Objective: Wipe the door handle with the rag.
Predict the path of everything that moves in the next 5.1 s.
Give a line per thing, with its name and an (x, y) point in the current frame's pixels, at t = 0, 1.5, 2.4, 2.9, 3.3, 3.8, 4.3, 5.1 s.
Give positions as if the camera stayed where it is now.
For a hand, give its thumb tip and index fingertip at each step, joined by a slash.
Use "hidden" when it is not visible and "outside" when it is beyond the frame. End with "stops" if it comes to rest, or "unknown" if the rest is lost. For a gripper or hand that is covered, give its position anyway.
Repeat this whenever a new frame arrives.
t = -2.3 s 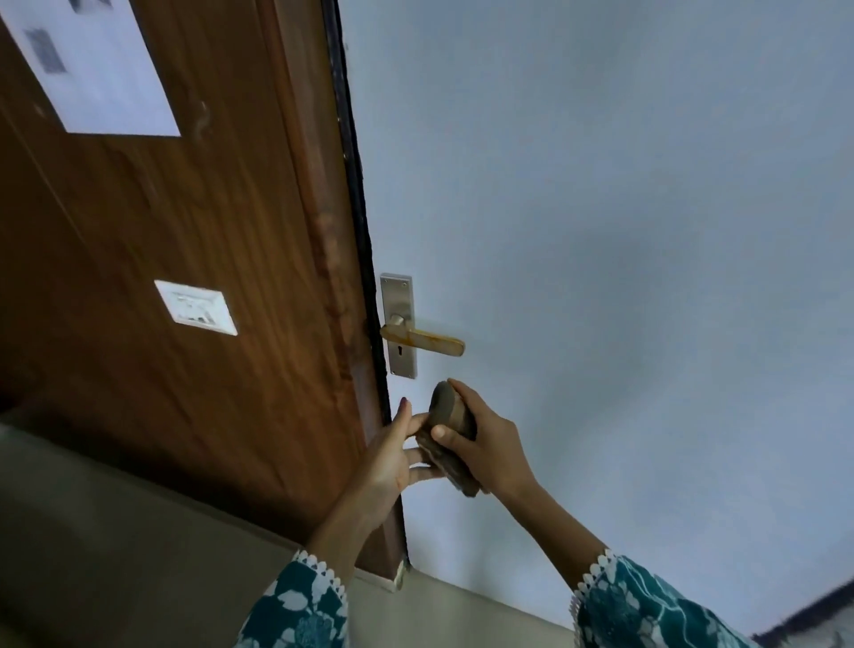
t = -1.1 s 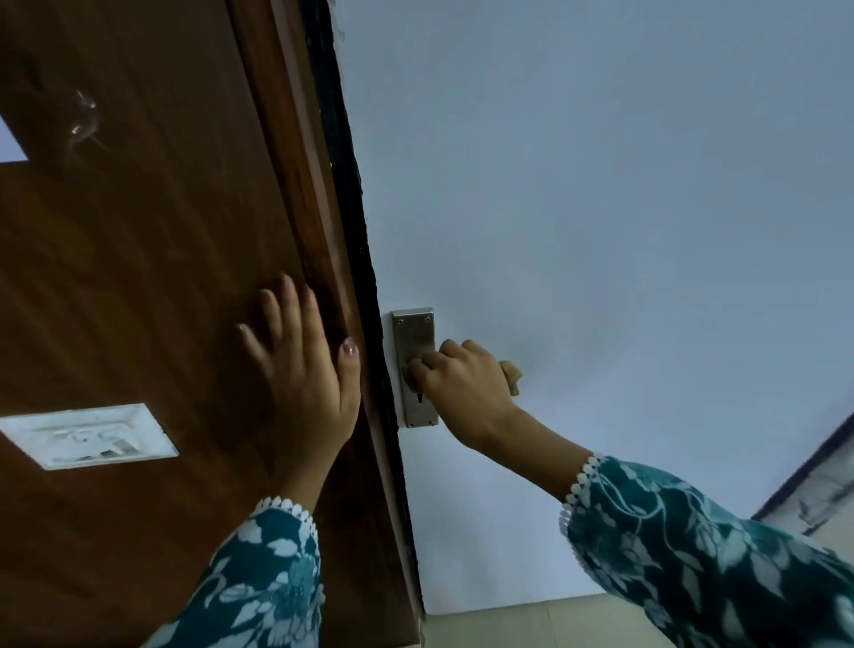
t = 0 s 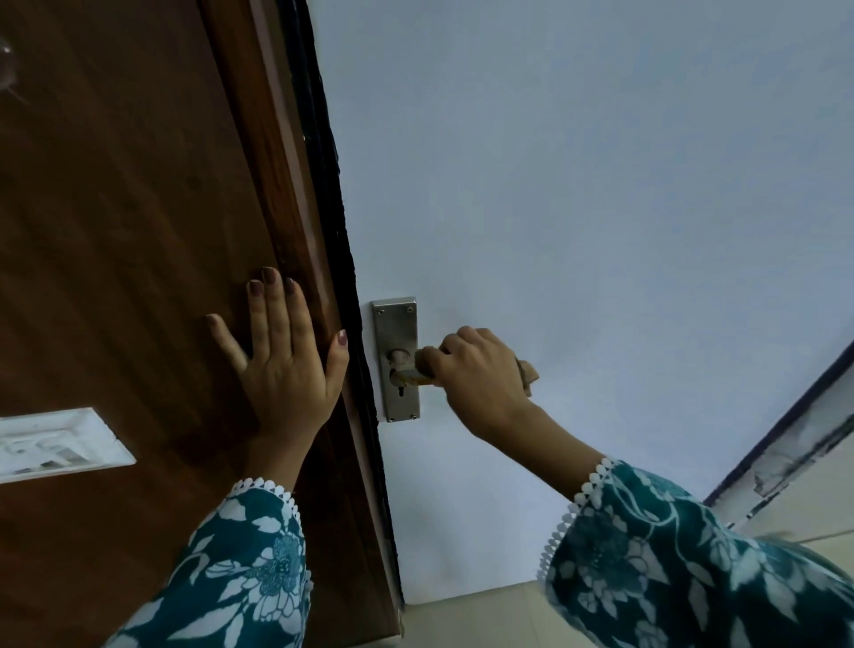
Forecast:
brown folded rag: (507, 373) (517, 400) (480, 417) (423, 436) (413, 439) (379, 440) (375, 436) (501, 420)
right hand: (467, 382)/(443, 378) (522, 382)/(511, 363) (497, 388)/(492, 368) (443, 401)/(427, 387) (434, 401)/(415, 390) (396, 401)/(379, 394) (387, 394)/(369, 386) (504, 398)/(517, 370)

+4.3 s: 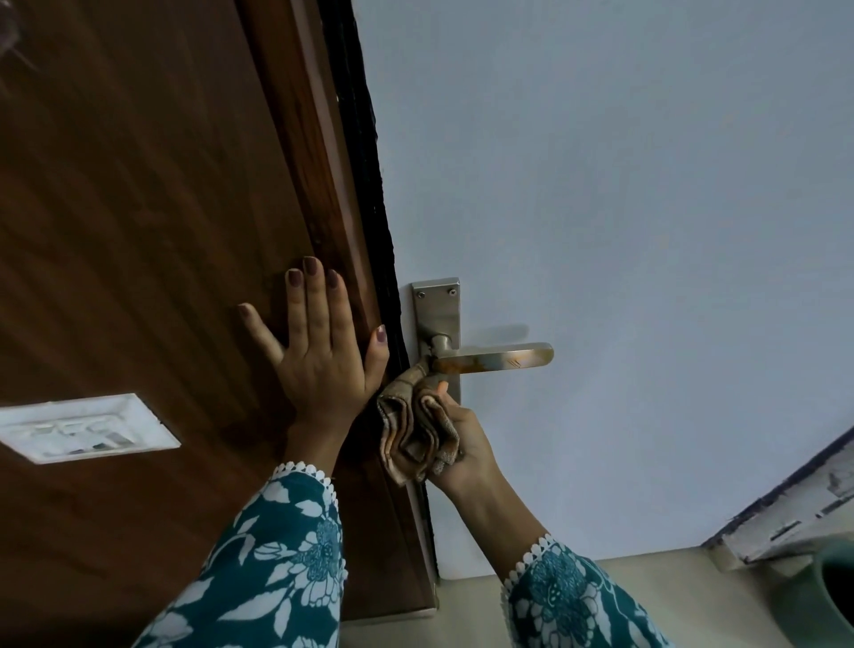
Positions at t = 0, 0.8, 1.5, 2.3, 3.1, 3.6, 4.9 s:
brown folded rag: (416, 428) (553, 413) (519, 399) (518, 405) (446, 392) (458, 388) (525, 465)
left hand: (378, 319)/(329, 273) (372, 318)/(324, 271) (371, 317)/(325, 270) (371, 317)/(325, 271) (375, 320)/(331, 275) (376, 321)/(332, 276) (495, 435)/(503, 434)
right hand: (429, 383)/(410, 375) (557, 389)/(573, 359) (514, 376)/(524, 355) (510, 381)/(516, 358) (438, 388)/(445, 370) (451, 382)/(459, 360) (536, 433)/(521, 442)

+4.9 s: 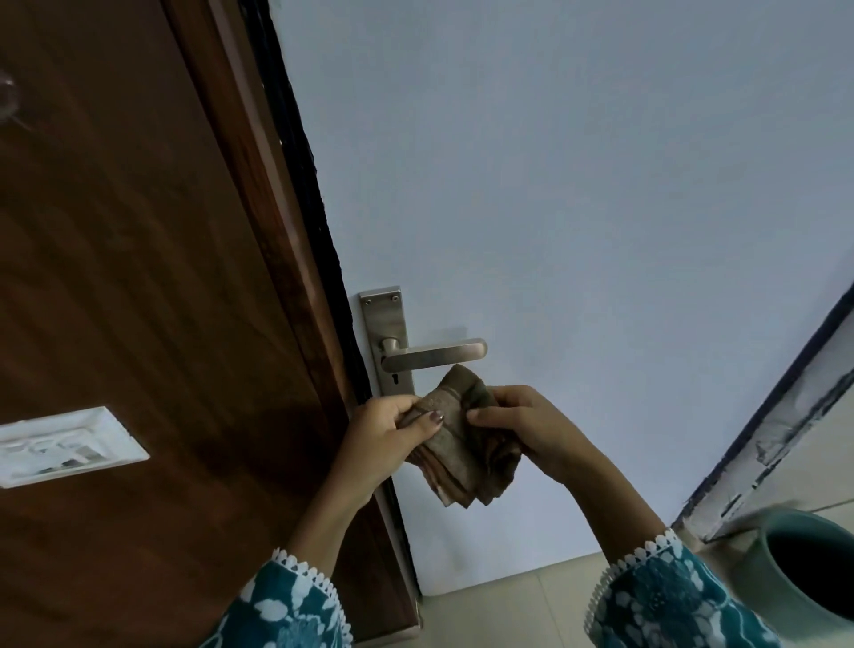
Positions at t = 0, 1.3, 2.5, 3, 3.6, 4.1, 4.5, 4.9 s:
brown folded rag: (463, 438) (432, 350) (415, 355) (458, 348) (451, 371) (456, 371) (389, 381) (383, 400)
left hand: (436, 415)/(443, 415) (325, 281)/(261, 242) (312, 287)/(259, 248) (314, 289)/(263, 248) (317, 291)/(267, 251) stops
right hand: (470, 410)/(459, 419) (389, 351)/(383, 334) (399, 365)/(403, 330) (460, 361)/(447, 328) (471, 355)/(454, 352) (473, 359)/(458, 349) (403, 370)/(391, 362) (392, 375)/(384, 380)

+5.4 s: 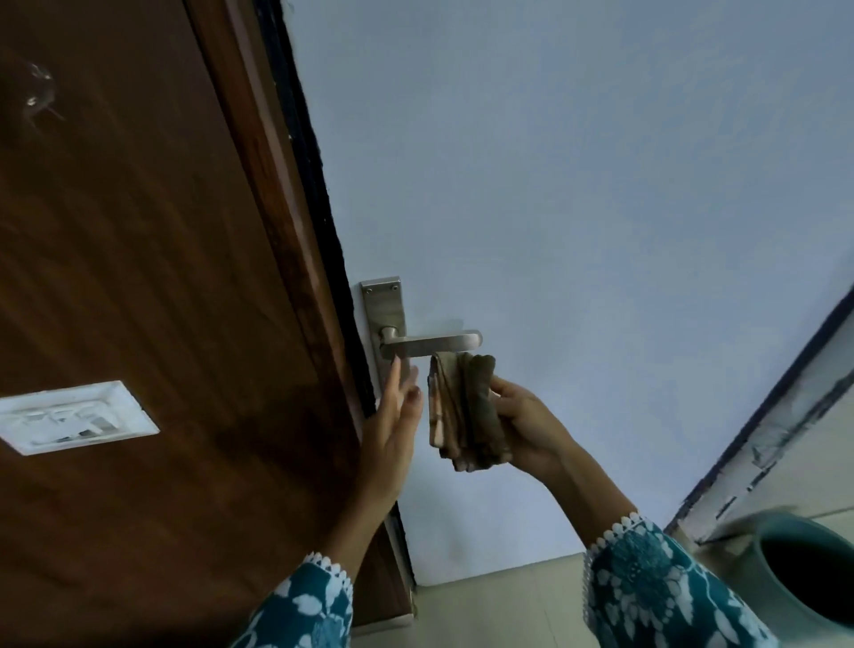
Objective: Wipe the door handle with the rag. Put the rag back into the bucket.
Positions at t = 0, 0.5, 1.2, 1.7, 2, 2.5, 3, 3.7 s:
brown folded rag: (466, 410) (549, 414) (721, 392) (829, 408) outside outside outside (789, 587)
left hand: (425, 384)/(411, 353) (524, 396)/(536, 398) (751, 390)/(729, 375) (807, 383)/(821, 404) outside outside outside (783, 527)/(792, 527)
right hand: (474, 399)/(453, 385) (616, 363)/(598, 361) (751, 359)/(721, 377) (853, 380)/(814, 380) outside outside outside (805, 592)/(797, 592)

